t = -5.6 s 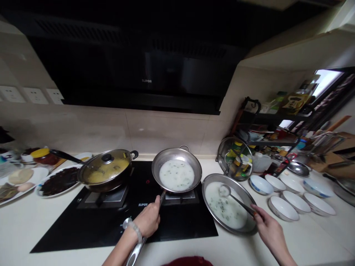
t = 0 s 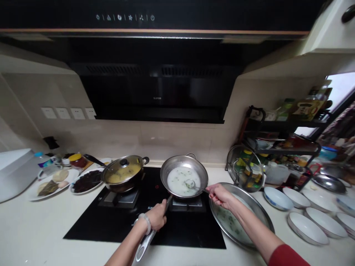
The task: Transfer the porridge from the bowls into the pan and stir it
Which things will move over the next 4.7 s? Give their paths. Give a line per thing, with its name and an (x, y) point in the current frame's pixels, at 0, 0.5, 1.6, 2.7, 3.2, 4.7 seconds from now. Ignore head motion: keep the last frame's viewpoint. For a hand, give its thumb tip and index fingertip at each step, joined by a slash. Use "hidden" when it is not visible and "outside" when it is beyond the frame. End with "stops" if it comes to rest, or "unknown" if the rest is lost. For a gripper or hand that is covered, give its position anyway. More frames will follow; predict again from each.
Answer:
metal ladle: hidden (201, 188) (217, 189) (229, 194) (198, 186) (213, 190)

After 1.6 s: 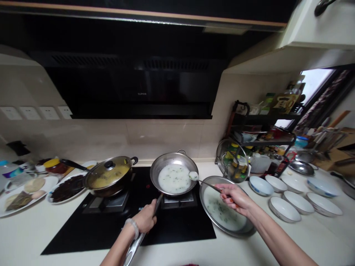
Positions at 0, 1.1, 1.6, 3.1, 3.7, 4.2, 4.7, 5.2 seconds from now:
metal ladle: (206, 183) (218, 186) (188, 181) (202, 184) (235, 205) (212, 186) (187, 183) (188, 184)
right hand: (222, 194)/(217, 186) (230, 202)/(226, 193) (194, 188)/(190, 183) (217, 196)/(212, 188) (251, 235)/(241, 216) (224, 201)/(220, 192) (193, 191)/(189, 186) (195, 189)/(192, 186)

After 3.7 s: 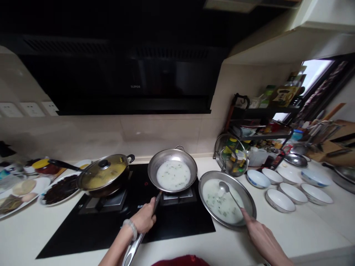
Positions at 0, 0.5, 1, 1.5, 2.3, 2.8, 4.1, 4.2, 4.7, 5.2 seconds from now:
metal ladle: (234, 199) (212, 182) (186, 179) (188, 181) (201, 183) (234, 200) (188, 184) (185, 183) (187, 181) (199, 181)
right hand: (250, 227)/(240, 210) (224, 196)/(220, 188) (193, 187)/(188, 182) (195, 186)/(192, 182) (217, 193)/(212, 186) (247, 217)/(239, 207) unknown

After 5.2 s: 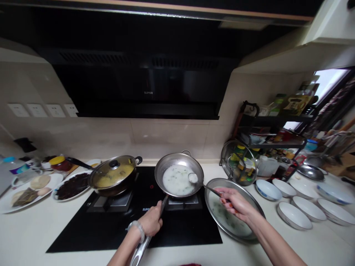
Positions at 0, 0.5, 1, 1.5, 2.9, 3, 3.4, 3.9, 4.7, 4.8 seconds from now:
metal ladle: (206, 187) (239, 206) (223, 188) (192, 186) (198, 188) (203, 188) (233, 199) (241, 198) (191, 187) (190, 188)
right hand: (221, 197)/(216, 189) (254, 219)/(246, 212) (237, 205)/(229, 193) (200, 195)/(194, 190) (211, 197)/(207, 190) (217, 197)/(212, 190) (248, 211)/(242, 204) (254, 222)/(245, 206) (199, 194)/(194, 192) (199, 193)/(194, 191)

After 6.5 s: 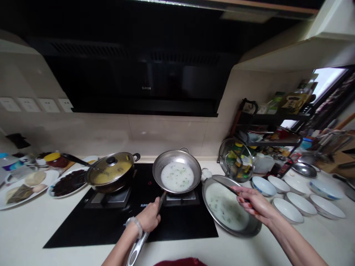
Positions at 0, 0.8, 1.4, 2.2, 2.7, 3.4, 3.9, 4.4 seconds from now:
metal ladle: (221, 183) (236, 196) (194, 181) (194, 184) (197, 183) (240, 210) (239, 204) (201, 178)
left hand: (158, 218)/(161, 198) (159, 218)/(161, 199) (159, 218)/(162, 200) (159, 218)/(162, 201) (159, 218)/(161, 199) (161, 217)/(160, 198) (193, 212)/(193, 200) (204, 187)/(206, 191)
right hand: (238, 195)/(232, 187) (249, 216)/(244, 205) (203, 190)/(198, 185) (204, 191)/(201, 185) (209, 192)/(205, 185) (256, 230)/(246, 218) (249, 220)/(245, 213) unknown

